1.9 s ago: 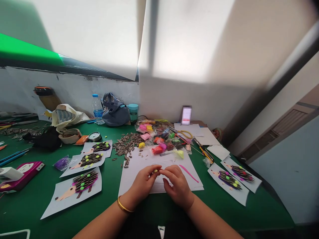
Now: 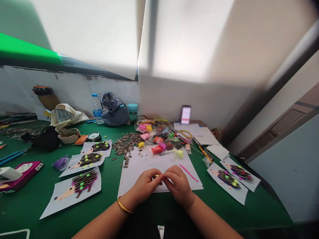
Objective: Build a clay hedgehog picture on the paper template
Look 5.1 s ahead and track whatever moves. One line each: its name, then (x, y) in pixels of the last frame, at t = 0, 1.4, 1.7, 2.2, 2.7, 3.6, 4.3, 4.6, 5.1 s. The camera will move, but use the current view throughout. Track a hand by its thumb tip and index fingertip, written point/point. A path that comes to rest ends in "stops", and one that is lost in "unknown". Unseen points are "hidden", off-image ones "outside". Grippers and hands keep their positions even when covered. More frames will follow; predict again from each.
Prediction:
pale yellow clay lump: (159, 177) (157, 171) (157, 166) (143, 164) (141, 167) stops
left hand: (164, 176)/(164, 181) (158, 171)/(159, 170) (156, 168)/(158, 163) (141, 166)/(144, 164) (155, 188)/(159, 179) (167, 209)/(168, 188) stops
right hand: (164, 177)/(161, 178) (169, 170)/(166, 167) (168, 170)/(165, 167) (169, 174)/(167, 174) (170, 176)/(167, 177) (175, 186)/(168, 181) (173, 185)/(169, 176) (172, 187)/(168, 176) (173, 185)/(170, 180)

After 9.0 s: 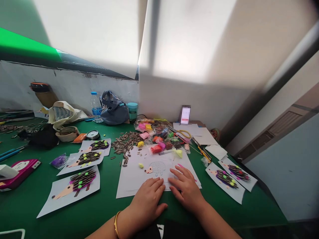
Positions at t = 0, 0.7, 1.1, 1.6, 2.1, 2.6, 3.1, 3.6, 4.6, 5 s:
right hand: (171, 185)/(168, 180) (172, 185)/(168, 179) (172, 185)/(168, 178) (174, 181)/(170, 177) (172, 184)/(167, 177) (172, 184)/(168, 176) (171, 186)/(166, 179) (175, 180)/(169, 177) (169, 179)/(164, 176) (167, 178)/(164, 177)

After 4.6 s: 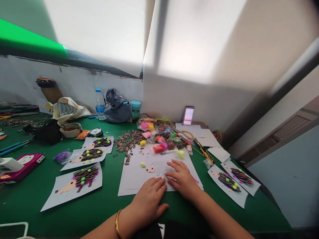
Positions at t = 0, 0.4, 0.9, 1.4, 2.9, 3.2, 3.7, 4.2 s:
right hand: (170, 179)/(165, 176) (169, 178)/(166, 177) (170, 178)/(168, 177) (164, 173)/(162, 174) (167, 179)/(158, 174) stops

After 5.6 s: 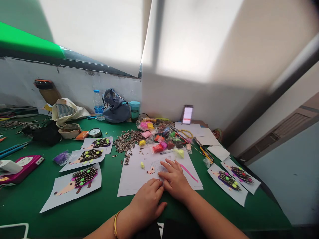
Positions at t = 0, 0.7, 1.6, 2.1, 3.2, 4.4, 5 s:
pale yellow clay lump: (142, 165) (142, 165) (142, 165) (142, 165) (154, 169) (161, 175) (160, 176)
left hand: (164, 204)/(167, 190) (164, 203)/(167, 191) (163, 204)/(167, 190) (163, 204)/(167, 191) (156, 170)/(156, 170) (166, 176)/(164, 179) (165, 176)/(161, 182)
right hand: (167, 179)/(158, 175) (168, 178)/(159, 173) (168, 179)/(158, 173) (171, 177)/(162, 165) (163, 174)/(161, 165) (163, 176)/(162, 175) (163, 178)/(163, 181)

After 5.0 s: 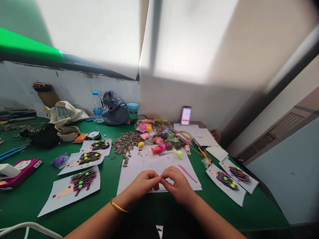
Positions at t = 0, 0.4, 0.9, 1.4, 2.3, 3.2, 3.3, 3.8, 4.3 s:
pale yellow clay lump: (159, 177) (149, 170) (138, 170) (139, 173) (132, 174) stops
small yellow clay piece: hidden (167, 171) (167, 173) (155, 174) (161, 177) (160, 178) (159, 176) (163, 178) (166, 180)
left hand: (163, 177)/(159, 184) (150, 170)/(150, 173) (137, 169)/(139, 169) (139, 173)/(138, 173) (155, 204)/(158, 191) (158, 208)/(159, 187) (158, 208)/(159, 187) (158, 208)/(159, 188) (164, 217)/(164, 188)
right hand: (161, 179)/(161, 182) (169, 173)/(167, 174) (169, 173)/(167, 171) (156, 174)/(155, 173) (163, 176)/(163, 177) (167, 184)/(161, 177) (165, 186)/(158, 176) (168, 185)/(162, 179) (170, 178)/(167, 179)

